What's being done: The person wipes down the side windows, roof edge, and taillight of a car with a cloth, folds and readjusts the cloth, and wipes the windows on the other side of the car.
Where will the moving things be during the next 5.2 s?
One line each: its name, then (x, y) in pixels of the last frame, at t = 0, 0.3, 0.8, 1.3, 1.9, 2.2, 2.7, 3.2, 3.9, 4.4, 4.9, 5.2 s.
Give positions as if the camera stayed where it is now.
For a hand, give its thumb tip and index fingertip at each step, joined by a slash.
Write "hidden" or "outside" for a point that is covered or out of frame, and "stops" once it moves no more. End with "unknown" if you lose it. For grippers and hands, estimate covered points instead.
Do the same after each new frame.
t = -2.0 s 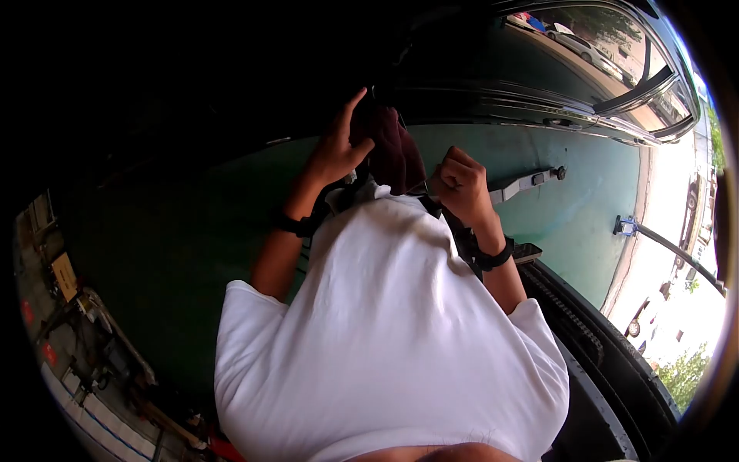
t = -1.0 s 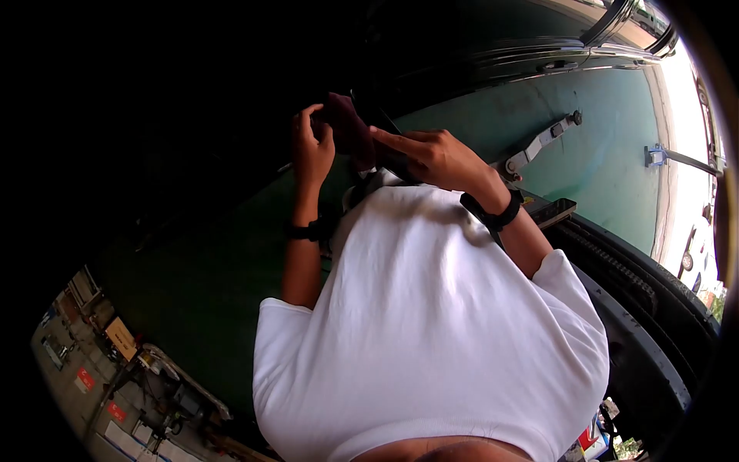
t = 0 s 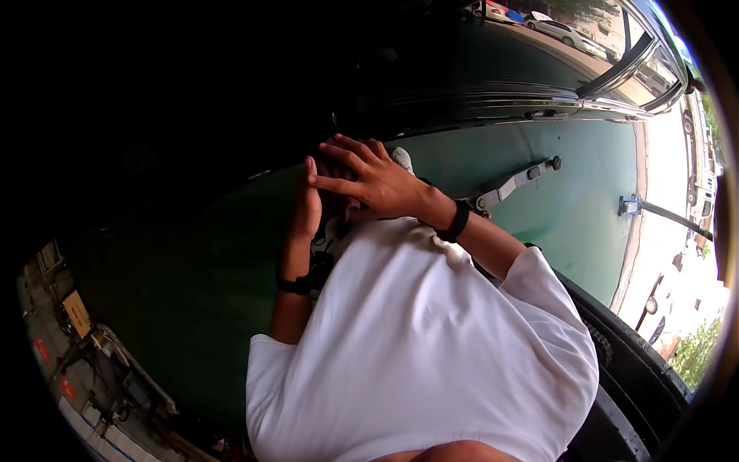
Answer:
maroon cloth: (337, 191) (377, 173) (566, 32) (532, 8) (484, 62) (534, 30) (375, 111) (495, 100) (522, 103) (553, 99) (501, 80) (503, 91)
left hand: (305, 159)/(331, 155) (340, 167)/(354, 146) (387, 159)/(360, 133) (303, 91)/(282, 58) (313, 92)/(291, 53) (318, 93)/(291, 52) (318, 92)/(290, 52) (316, 94)/(286, 56) stops
right hand: (347, 213)/(310, 182) (393, 195)/(364, 181) (558, 41)/(588, 30) (514, 16)/outside (481, 84)/(487, 48) (524, 29)/(542, 11) (384, 118)/(370, 97) (491, 109)/(493, 86) (524, 107)/(527, 91) (559, 106)/(569, 91) (487, 92)/(491, 67) (505, 92)/(510, 78)

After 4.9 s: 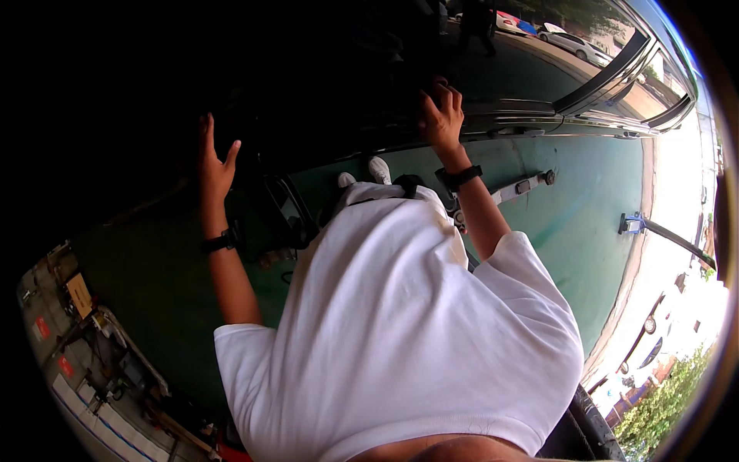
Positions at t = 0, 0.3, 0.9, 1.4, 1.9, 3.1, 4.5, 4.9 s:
maroon cloth: (432, 102) (441, 112) (372, 59) (360, 128) (464, 22) (291, 155) (301, 157) (326, 164)
left hand: (238, 140)/(210, 113) (238, 140)/(210, 114) (234, 140)/(206, 115) (235, 141)/(205, 117) (237, 140)/(210, 117) (236, 141)/(207, 118) (272, 260)/(272, 225) (353, 278)/(351, 243)
right hand: (420, 115)/(415, 90) (445, 113)/(448, 98) (328, 77)/(315, 45) (344, 153)/(325, 146) (415, 13)/(495, 13) (293, 148)/(278, 137) (317, 171)/(289, 152) (331, 169)/(306, 145)

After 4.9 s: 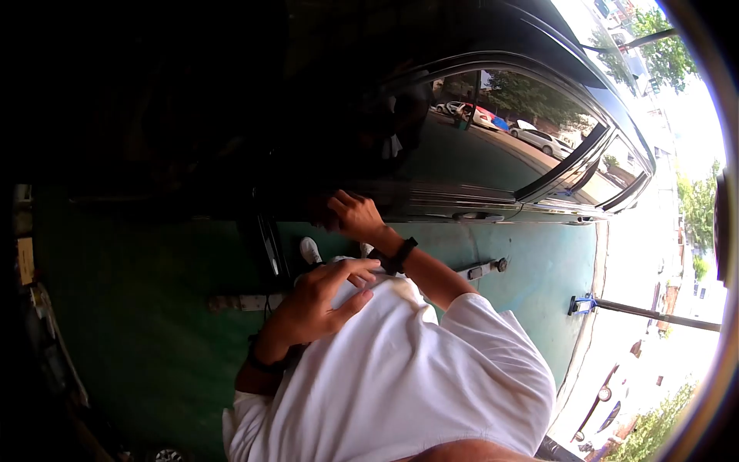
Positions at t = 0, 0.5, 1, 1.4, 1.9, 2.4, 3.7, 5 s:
maroon cloth: (331, 211) (369, 211) (388, 206) (424, 202) (460, 205) (408, 201) (429, 199) (492, 220)
left hand: (370, 296)/(375, 265) (405, 257)/(403, 241) (393, 222)/(384, 212) (422, 212)/(421, 197) (451, 218)/(458, 199) (387, 218)/(394, 195) (414, 216)/(413, 205) (484, 231)/(479, 219)
right hand: (333, 218)/(320, 189) (370, 216)/(358, 190) (387, 213)/(376, 201) (429, 207)/(424, 198) (463, 212)/(467, 197) (423, 209)/(418, 191) (433, 215)/(443, 197) (498, 225)/(500, 222)

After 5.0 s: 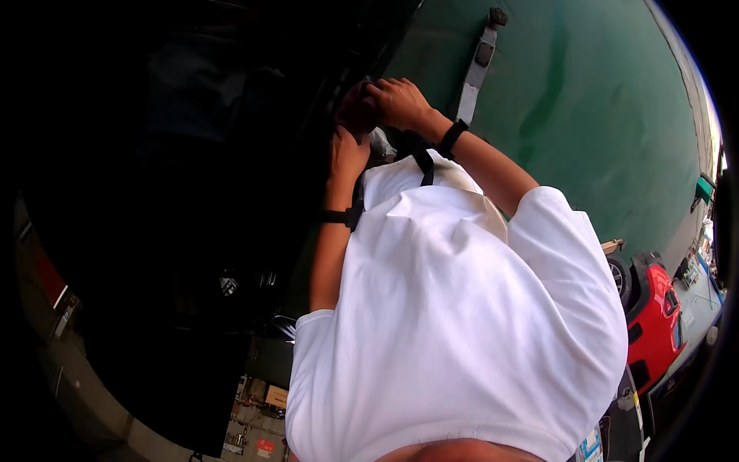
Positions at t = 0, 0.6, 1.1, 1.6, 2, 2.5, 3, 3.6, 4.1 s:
maroon cloth: (356, 110) (363, 123) (354, 116) (345, 135) (348, 129) (344, 137) hidden hidden (361, 136)
left hand: (364, 133)/(345, 128) (362, 136)/(345, 129) (358, 163)/(339, 142) (366, 170)/(364, 161) (361, 156)/(359, 145) (365, 164)/(366, 166) (364, 167)/(355, 146) (366, 174)/(363, 163) (365, 184)/(352, 161)
right hand: (367, 105)/(369, 91) (371, 138)/(374, 127) (350, 129)/(359, 106) (347, 148)/(343, 131) (340, 137)/(349, 129) (348, 150)/(355, 140) (362, 149)/(365, 139) (376, 151)/(375, 145) (354, 139)/(355, 136)

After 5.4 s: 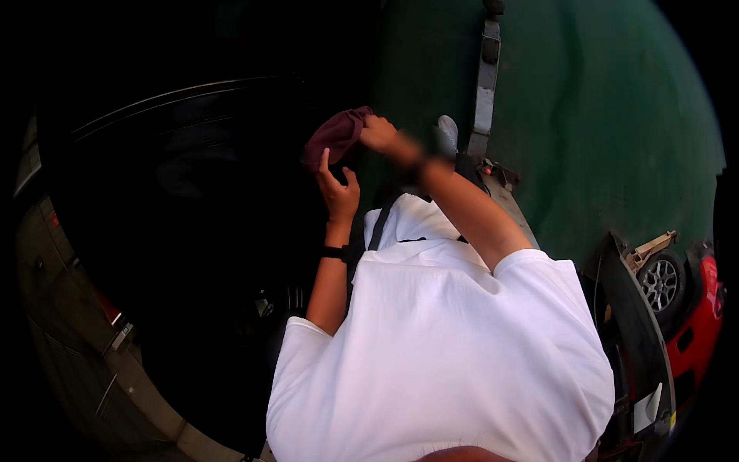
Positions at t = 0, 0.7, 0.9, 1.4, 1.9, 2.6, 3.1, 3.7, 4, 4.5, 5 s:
maroon cloth: (335, 136) (304, 81) (302, 66) (323, 26) (309, 29) (116, 1) (107, 39) hidden hidden (49, 189) hidden
left hand: (345, 167)/(327, 148) (325, 105)/(298, 75) (307, 103)/(291, 79) (277, 119)/(268, 106) (321, 160)/(314, 159) (323, 185)/(311, 192) (303, 173)/(295, 174) (137, 311)/(131, 312) (87, 232)/(78, 259) (112, 218)/(83, 262) (96, 210)/(82, 265)
right hand: (352, 130)/(360, 131) (316, 77)/(315, 84) (321, 88)/(320, 84) (333, 16)/(317, 7) (323, 69)/(292, 57) unknown

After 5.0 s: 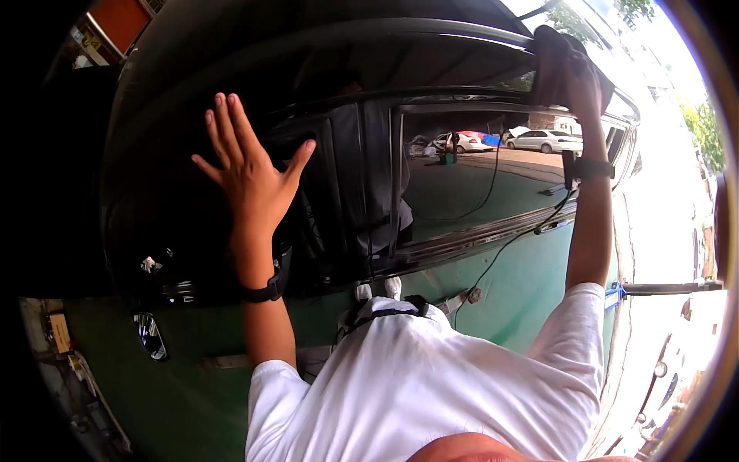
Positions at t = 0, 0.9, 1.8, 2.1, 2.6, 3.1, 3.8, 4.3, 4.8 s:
maroon cloth: (566, 69) (245, 80) (529, 115) (414, 147) (422, 147) (538, 140) (576, 162) (591, 150) (537, 209)
left hand: (313, 145)/(231, 99) (211, 176)/(157, 111) (192, 141)/(150, 118) (189, 143)/(148, 121) (174, 136)/(139, 123) (412, 190)/(383, 150) (411, 180)/(357, 161) (409, 182)/(358, 164) (419, 186)/(367, 161)
right hand: (563, 58)/(569, 49) (189, 153)/(169, 117) (513, 119)/(536, 98) (383, 185)/(390, 132) (404, 184)/(403, 146) (527, 154)/(539, 134) (568, 169)/(581, 163) (570, 156)/(589, 149) (522, 215)/(536, 210)

